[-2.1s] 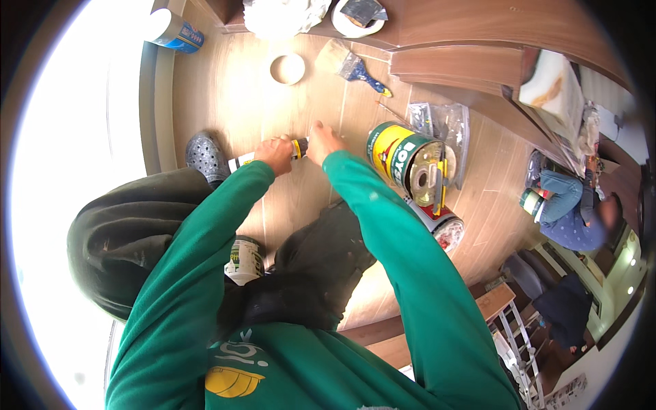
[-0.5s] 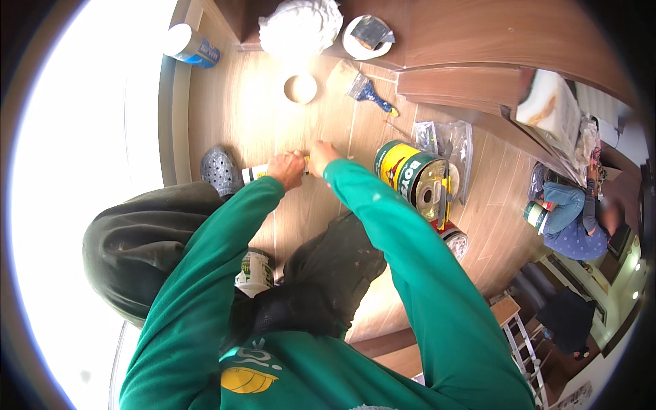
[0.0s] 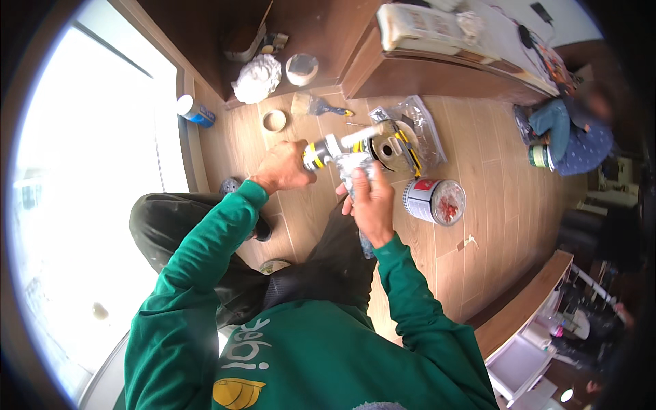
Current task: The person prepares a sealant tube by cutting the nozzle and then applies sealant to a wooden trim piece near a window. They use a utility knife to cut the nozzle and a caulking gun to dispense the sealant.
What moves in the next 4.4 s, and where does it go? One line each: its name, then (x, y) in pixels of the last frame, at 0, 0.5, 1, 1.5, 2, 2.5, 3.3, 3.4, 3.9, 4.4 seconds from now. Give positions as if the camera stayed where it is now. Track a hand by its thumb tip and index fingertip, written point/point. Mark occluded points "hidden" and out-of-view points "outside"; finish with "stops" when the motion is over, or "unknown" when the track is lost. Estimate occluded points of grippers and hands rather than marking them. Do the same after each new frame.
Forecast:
sealant tube with white nozzle: (305, 160) (363, 197) (370, 217) (371, 174) (371, 196) (338, 178) (241, 102) (250, 104) (263, 113) (265, 114)
paint-stained putty knife: (357, 190) (439, 250) (464, 220) (461, 234) (456, 205) (426, 184) (347, 167) (369, 152) (382, 144) (386, 147)
left hand: (307, 174)/(301, 156) (372, 226)/(376, 190) (398, 175)/(415, 169) (382, 136)/(400, 127) (410, 156)/(417, 159) (358, 101)/(393, 131) (239, 30)/(266, 53) (250, 33)/(274, 57) (272, 43)/(286, 70) (278, 45)/(289, 72)
right hand: (359, 172)/(352, 167) (432, 208)/(438, 180) (423, 188)/(423, 172) (429, 191)/(441, 164) (426, 172)/(429, 158) (433, 161)/(422, 129) (345, 169)/(342, 168) (364, 159)/(367, 155) (383, 157)/(388, 145) (399, 149)/(407, 145)

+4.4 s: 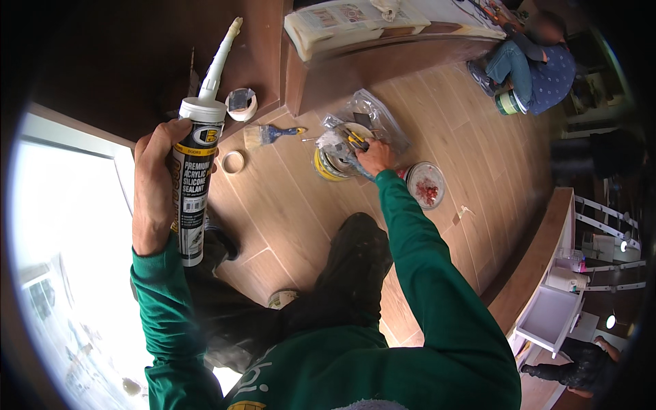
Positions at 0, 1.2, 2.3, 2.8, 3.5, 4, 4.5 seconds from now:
sealant tube with white nozzle: (195, 184) (213, 191) (237, 203) (244, 174) (382, 213) (429, 254) (438, 346)
yellow and black utility knife: (362, 143) (417, 207) (392, 255) (403, 284) (424, 371) (416, 397) (426, 409)
left hand: (178, 119)/(203, 134) (203, 121)/(230, 137) (234, 124)/(259, 140) (267, 131)/(264, 137) (416, 187)/(414, 190) (452, 249)/(451, 246) (443, 354)/(448, 345)
right hand: (360, 149)/(367, 142) (413, 199)/(420, 194) (395, 238)/(390, 227) (400, 271)/(399, 261) (429, 365)/(426, 364) (427, 398)/(425, 396) (434, 404)/(430, 404)

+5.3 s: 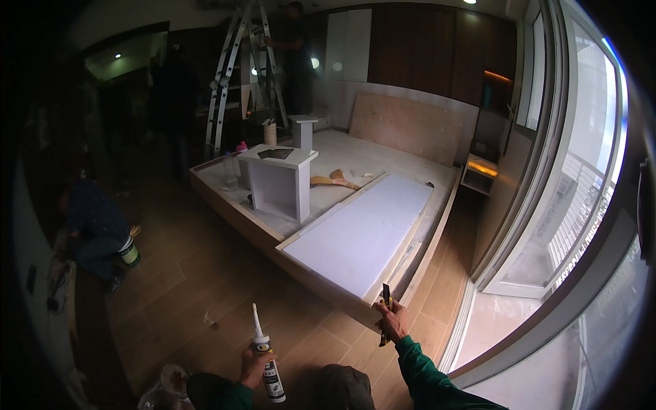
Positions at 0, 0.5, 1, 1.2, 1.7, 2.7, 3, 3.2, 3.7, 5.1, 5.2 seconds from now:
sealant tube with white nozzle: (269, 369) (233, 377) (227, 383) (212, 381) outside outside outside outside hidden outside outside
yellow and black utility knife: (385, 313) (325, 364) (291, 370) (276, 368) (221, 396) (212, 392) (202, 407) outside outside outside outside
left hand: (274, 355)/(267, 349) (229, 356)/(227, 356) (229, 362)/(221, 359) (215, 365)/(206, 360) (203, 403)/(191, 397) (202, 406)/(191, 402) outside outside unknown
right hand: (376, 306)/(379, 307) (318, 361)/(314, 349) (281, 362)/(283, 351) (268, 363)/(267, 347) (232, 402)/(211, 384) (237, 398)/(201, 390) outside/(193, 406) outside unknown

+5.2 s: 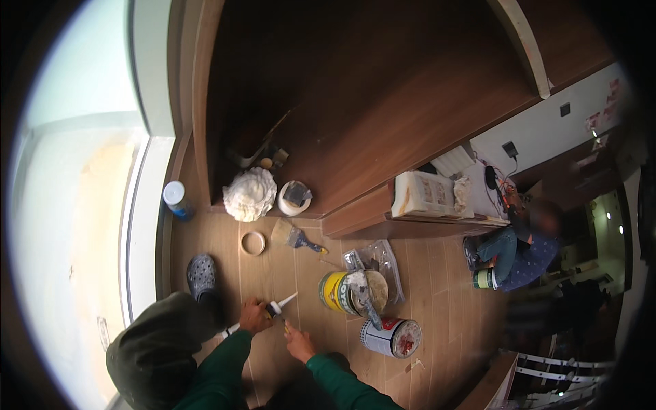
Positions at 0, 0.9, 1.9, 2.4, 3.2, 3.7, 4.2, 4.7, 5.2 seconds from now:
sealant tube with white nozzle: (252, 320) (250, 298) (249, 299) (250, 300) (254, 301) (277, 293) stops
yellow and black utility knife: (286, 327) (293, 333) (292, 337) (311, 366) (297, 352) (273, 347) (247, 340) (249, 335) (251, 331)
left hand: (271, 321)/(266, 306) (260, 300)/(258, 285) (259, 295)/(256, 288) (260, 295)/(257, 288) (266, 305)/(258, 288) (258, 218)/(249, 217) outside outside outside
right hand: (284, 334)/(285, 320) (288, 331)/(289, 316) (287, 334)/(288, 320) (305, 361)/(307, 350) (281, 348)/(277, 349) (268, 344)/(259, 346) (263, 341)/(253, 344) (263, 336)/(252, 338) (263, 335)/(252, 337)

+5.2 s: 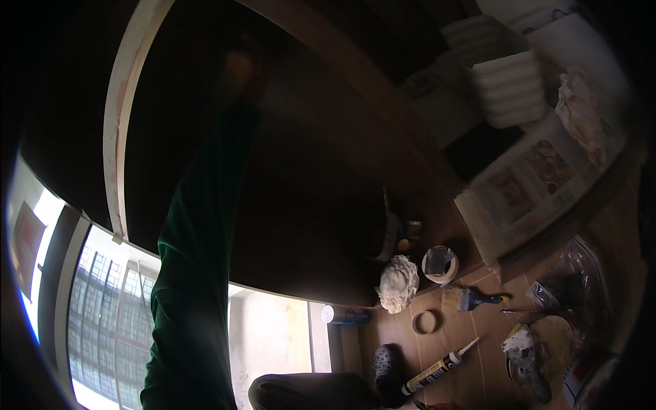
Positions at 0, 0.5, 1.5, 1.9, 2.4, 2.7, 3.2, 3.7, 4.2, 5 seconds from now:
yellow and black utility knife: (423, 406) (434, 404) outside (430, 408) outside (432, 408) (431, 407) outside outside outside
left hand: (266, 41)/(257, 47) (264, 51)/(267, 56) (260, 33)/(252, 33) (259, 29)/(250, 29) (260, 43)/(253, 42) (241, 118)/(248, 110) (182, 53)/(124, 45) (188, 47)/(127, 54) (117, 138)/(102, 83) (45, 142)/(111, 93)

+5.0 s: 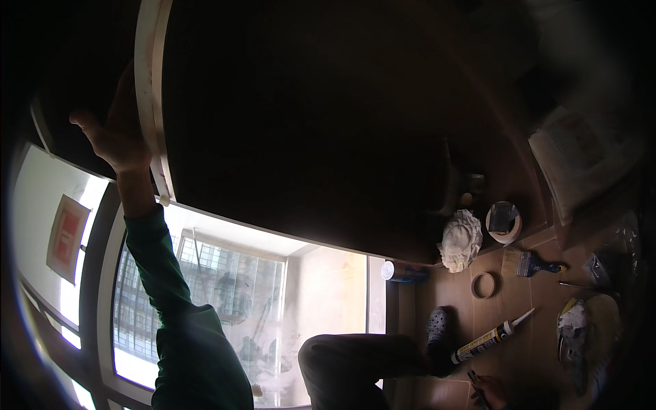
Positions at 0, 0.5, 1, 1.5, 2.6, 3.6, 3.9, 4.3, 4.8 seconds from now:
yellow and black utility knife: (479, 391) (487, 384) (487, 389) (488, 383) (495, 381) (497, 367) stops
left hand: (72, 127)/(139, 62) (188, 81)/(140, 47) (136, 128)/(135, 100) (96, 142)/(114, 114) (127, 122)/(117, 98) (88, 130)/(96, 99) (90, 138)/(95, 105) (104, 130)/(109, 99) (136, 140)/(123, 122)
right hand: (475, 378)/(472, 382) (480, 379)/(481, 373) (481, 383)/(483, 372) (482, 375)/(485, 367) (490, 382)/(497, 368) (192, 205)/(195, 167) (201, 213)/(193, 172) (215, 203)/(201, 159) (212, 188)/(202, 148)

